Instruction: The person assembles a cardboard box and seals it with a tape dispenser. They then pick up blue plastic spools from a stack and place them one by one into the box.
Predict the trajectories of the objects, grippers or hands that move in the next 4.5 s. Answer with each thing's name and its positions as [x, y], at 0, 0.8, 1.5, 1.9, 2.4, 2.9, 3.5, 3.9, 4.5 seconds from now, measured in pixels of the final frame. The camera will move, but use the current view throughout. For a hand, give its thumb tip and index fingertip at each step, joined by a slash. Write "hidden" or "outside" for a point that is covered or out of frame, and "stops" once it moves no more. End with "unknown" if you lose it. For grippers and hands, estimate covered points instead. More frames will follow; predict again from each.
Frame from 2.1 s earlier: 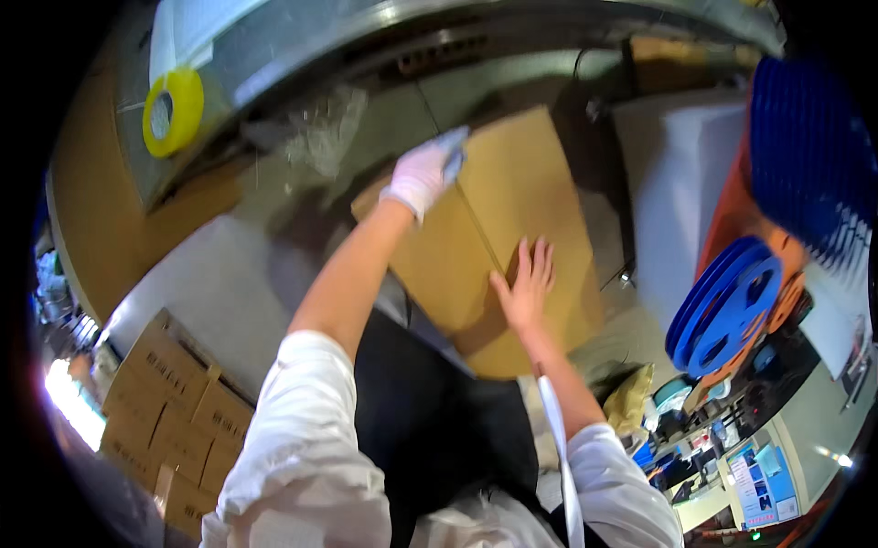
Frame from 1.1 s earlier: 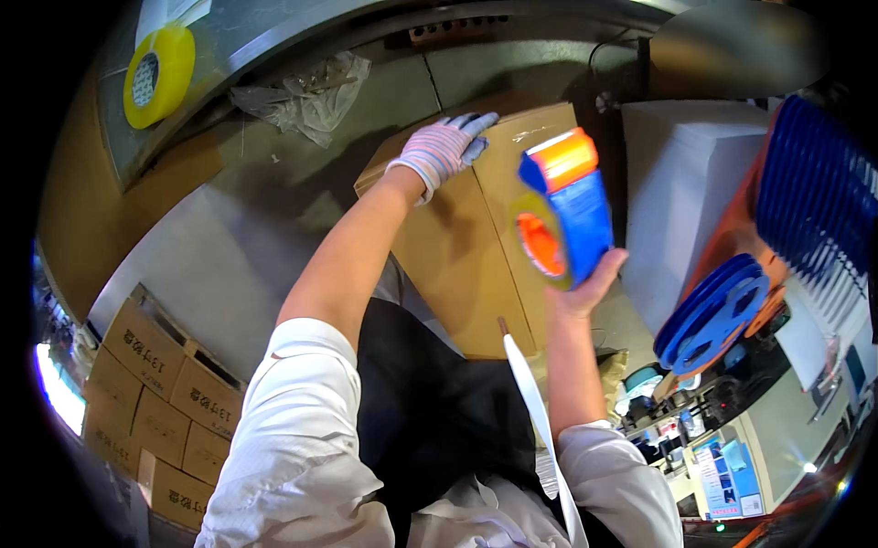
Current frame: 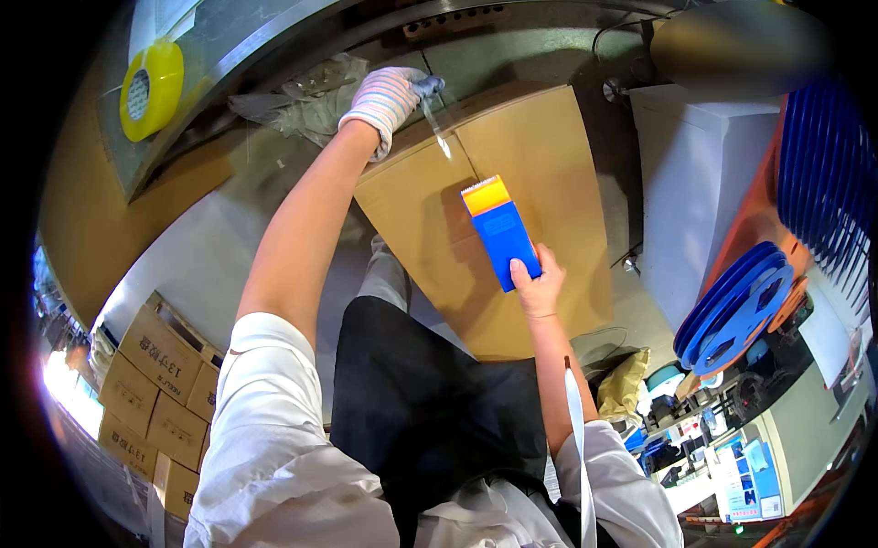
sealed brown cardboard box: [491, 219] [511, 238] [494, 247] [471, 207] [495, 229] [498, 219] [493, 230] [505, 274] [428, 327]
blue and orange tape dispenser: [501, 233] [503, 235] [546, 347] [529, 349] [573, 298] outside stops
left hand: [440, 85]/[420, 84] [480, 142]/[506, 112] [541, 333]/[557, 326] [519, 328]/[521, 314] [509, 217]/[528, 187] [471, 125]/[458, 119] [451, 115]/[422, 123] [507, 185]/[487, 191] [251, 333]/[276, 321]
right hand: [507, 260]/[525, 250] [497, 244]/[509, 234] [535, 348]/[541, 347] [527, 346]/[524, 343] [544, 324]/[566, 309] [542, 178]/[592, 159] [564, 333]/[549, 332] [570, 346]/[561, 329] [605, 361]/[592, 345]

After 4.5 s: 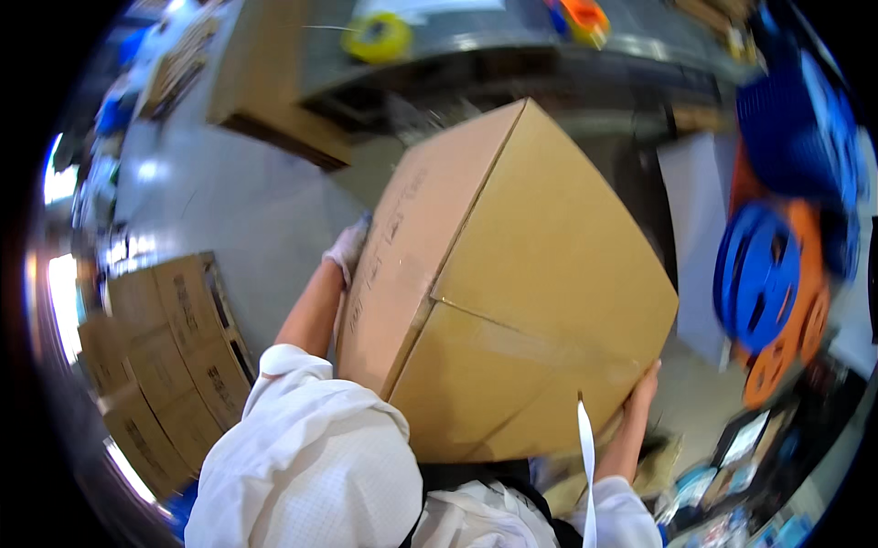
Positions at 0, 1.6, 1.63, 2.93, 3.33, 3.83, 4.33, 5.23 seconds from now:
sealed brown cardboard box: [505, 295] [117, 333] [112, 331] [81, 295] [106, 310] [96, 301] [101, 313] [97, 340]
left hand: [367, 214]/[383, 231] [179, 390]/[183, 374] [175, 389]/[178, 373] [121, 335]/[127, 333] [141, 301]/[150, 302] [133, 273]/[141, 276] [125, 268]/[132, 271] [108, 310]/[111, 319]
right hand: [656, 361]/[640, 357] [119, 189]/[139, 170] [114, 189]/[133, 171] [82, 226]/[86, 235] [108, 239]/[115, 245] [93, 261]/[98, 262] [105, 270]/[109, 275] [101, 300]/[109, 307]

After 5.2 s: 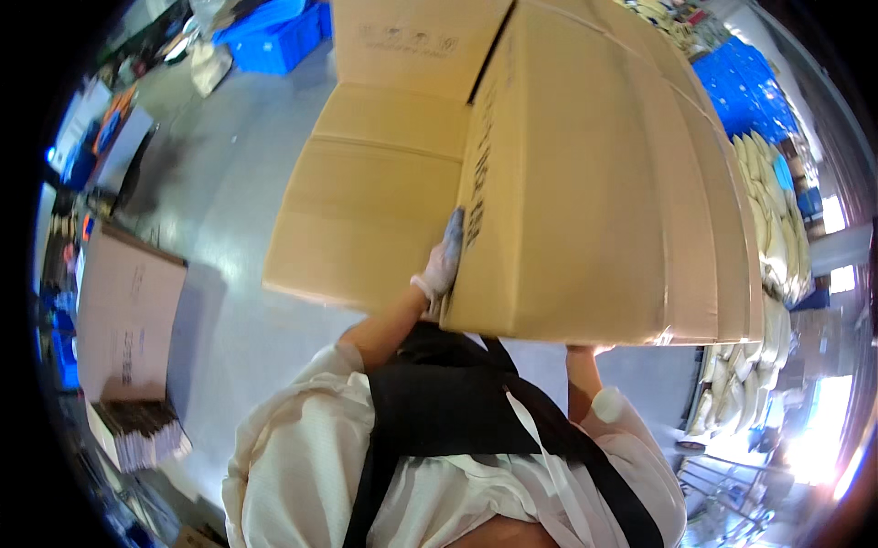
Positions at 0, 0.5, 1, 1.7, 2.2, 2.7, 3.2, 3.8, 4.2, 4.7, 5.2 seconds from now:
sealed brown cardboard box: [583, 185] [391, 134] stops
blue and orange tape dispenser: hidden hidden hidden [86, 232] [86, 232] [86, 232] [86, 238] [98, 222] [111, 179] [125, 194] [119, 145]
folding brown cardboard box: [130, 315] [130, 315] [130, 315] [130, 315] [130, 315] [125, 337] [127, 339] [131, 312] [166, 227] [170, 176] [161, 144]
left hand: [457, 240]/[454, 215] [305, 459]/[293, 452] [288, 468]/[288, 466] [209, 410]/[212, 409] [154, 348]/[159, 354] [100, 302]/[106, 317] [110, 282]/[113, 295] [116, 262]/[121, 266] [178, 135]/[181, 141] [211, 99]/[214, 106] [199, 118]/[195, 129]
right hand: [620, 329]/[603, 304] [508, 352]/[503, 357] [481, 311]/[480, 311] [227, 219]/[229, 221] [138, 240]/[140, 239] [131, 192]/[134, 192] [99, 229]/[96, 225] [102, 219]/[100, 221] [116, 181]/[120, 184] [136, 196]/[134, 208] [134, 147]/[127, 155]

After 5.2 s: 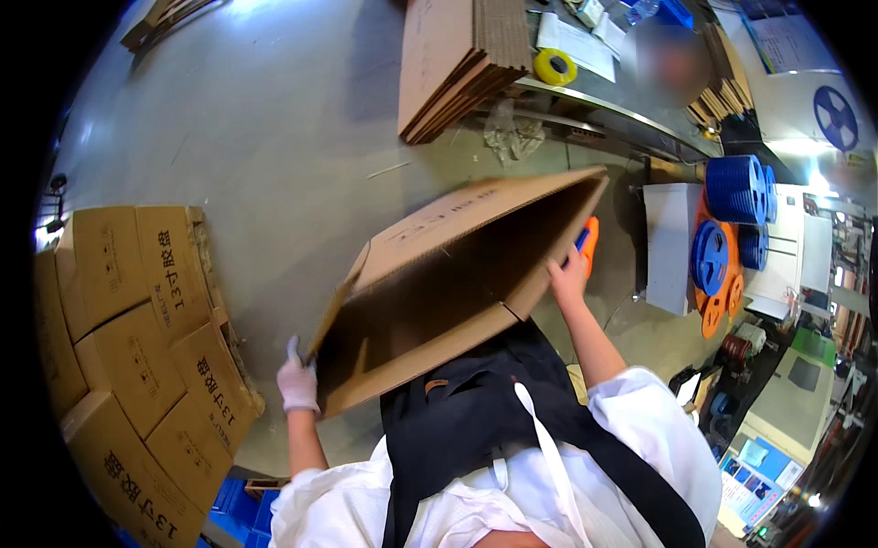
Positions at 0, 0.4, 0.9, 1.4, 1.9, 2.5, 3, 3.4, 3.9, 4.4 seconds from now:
blue and orange tape dispenser: [586, 247] [639, 341] [595, 283] [616, 283] [622, 262] [601, 278] [563, 271] [561, 270] [563, 275] [563, 279]
folding brown cardboard box: [453, 288] [530, 259] [515, 264] [537, 263] [533, 268] [526, 276] [526, 273] stops
left hand: [313, 357]/[298, 336] [453, 188]/[440, 176] [510, 251]/[498, 221] [467, 242]/[464, 223] [481, 193]/[462, 183] [502, 205]/[492, 195] [501, 204]/[491, 194] [541, 253]/[540, 263] [509, 231]/[507, 247] [548, 262]/[549, 274]
right hand: [549, 260]/[564, 239] [606, 354]/[623, 337] [561, 301]/[563, 285] [602, 305]/[604, 284] [622, 271]/[632, 264] [593, 300]/[605, 283] [574, 277]/[565, 280] [572, 280]/[566, 282] [574, 285]/[568, 284] [576, 290]/[569, 288]

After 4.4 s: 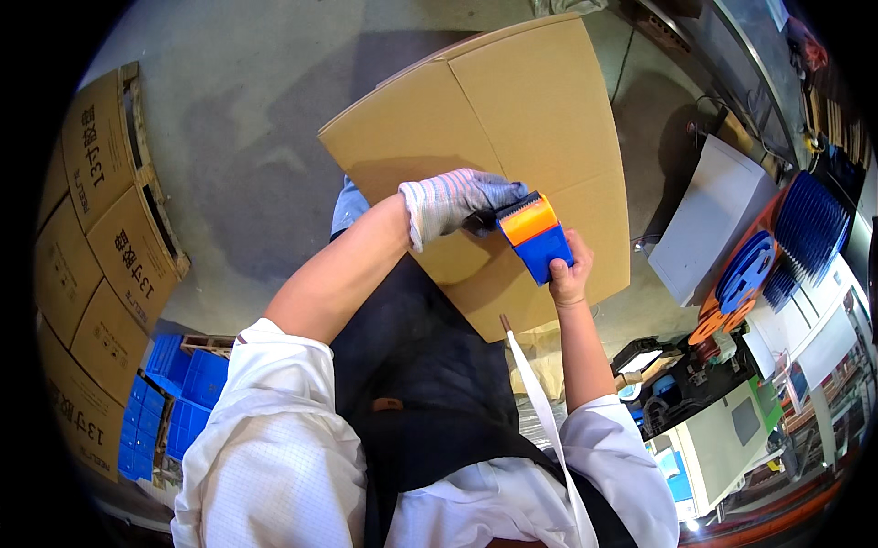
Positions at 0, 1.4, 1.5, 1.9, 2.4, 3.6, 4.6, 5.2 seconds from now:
blue and orange tape dispenser: [535, 237] [517, 195] [517, 194] [514, 195] [504, 191] [670, 430] [585, 298] [588, 344]
folding brown cardboard box: [487, 171] [487, 171] [487, 171] [487, 162] [499, 168] [565, 249] [547, 236] [527, 206]
left hand: [523, 188]/[520, 205] outside [416, 6]/[408, 4] [430, 55]/[413, 36] [465, 48]/[449, 46] [545, 199]/[568, 171] [541, 198]/[565, 169] [480, 16]/[434, 11]
right hand: [553, 261]/[549, 239] [515, 222]/[532, 205] [513, 222]/[533, 206] [508, 223]/[530, 207] [504, 220]/[524, 202] [596, 434]/[611, 423] [569, 288]/[563, 295] [579, 276]/[574, 273]

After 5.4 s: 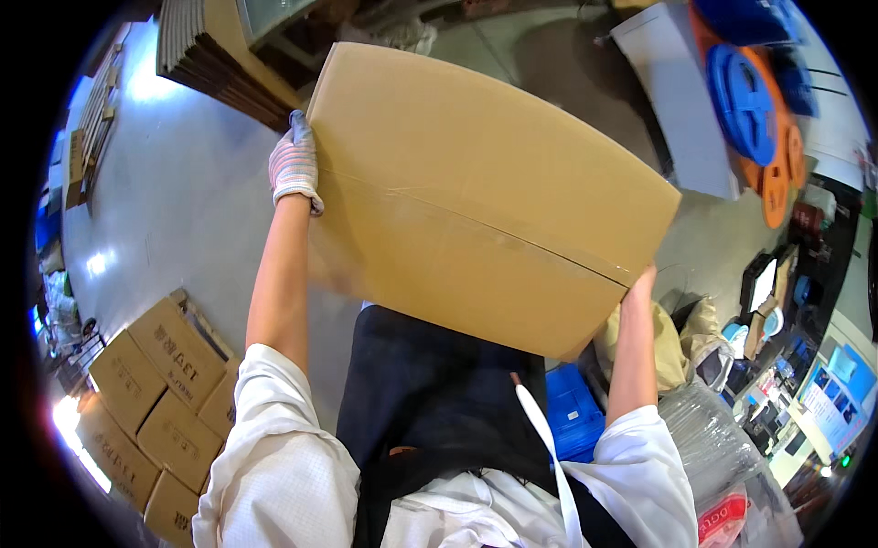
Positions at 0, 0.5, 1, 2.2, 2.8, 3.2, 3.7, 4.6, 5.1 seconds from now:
blue and orange tape dispenser: [625, 326] [640, 382] [530, 163] outside stops
folding brown cardboard box: [480, 205] [541, 95] [543, 130] [521, 103] [566, 20] [581, 24] [550, 33] [570, 22] [577, 12]
left hand: [296, 111]/[299, 132] [273, 248]/[267, 247] [577, 225]/[542, 183] [414, 54]/[402, 47] outside [579, 111]/[542, 68] [563, 164]/[520, 130] [551, 138]/[513, 133] [621, 151]/[584, 142]
right hand: [640, 247]/[633, 244] [627, 352]/[628, 347] [605, 208]/[582, 183] [601, 265]/[600, 265] [689, 140]/[712, 137] [732, 156]/[738, 132] [746, 173]/[740, 148] unknown

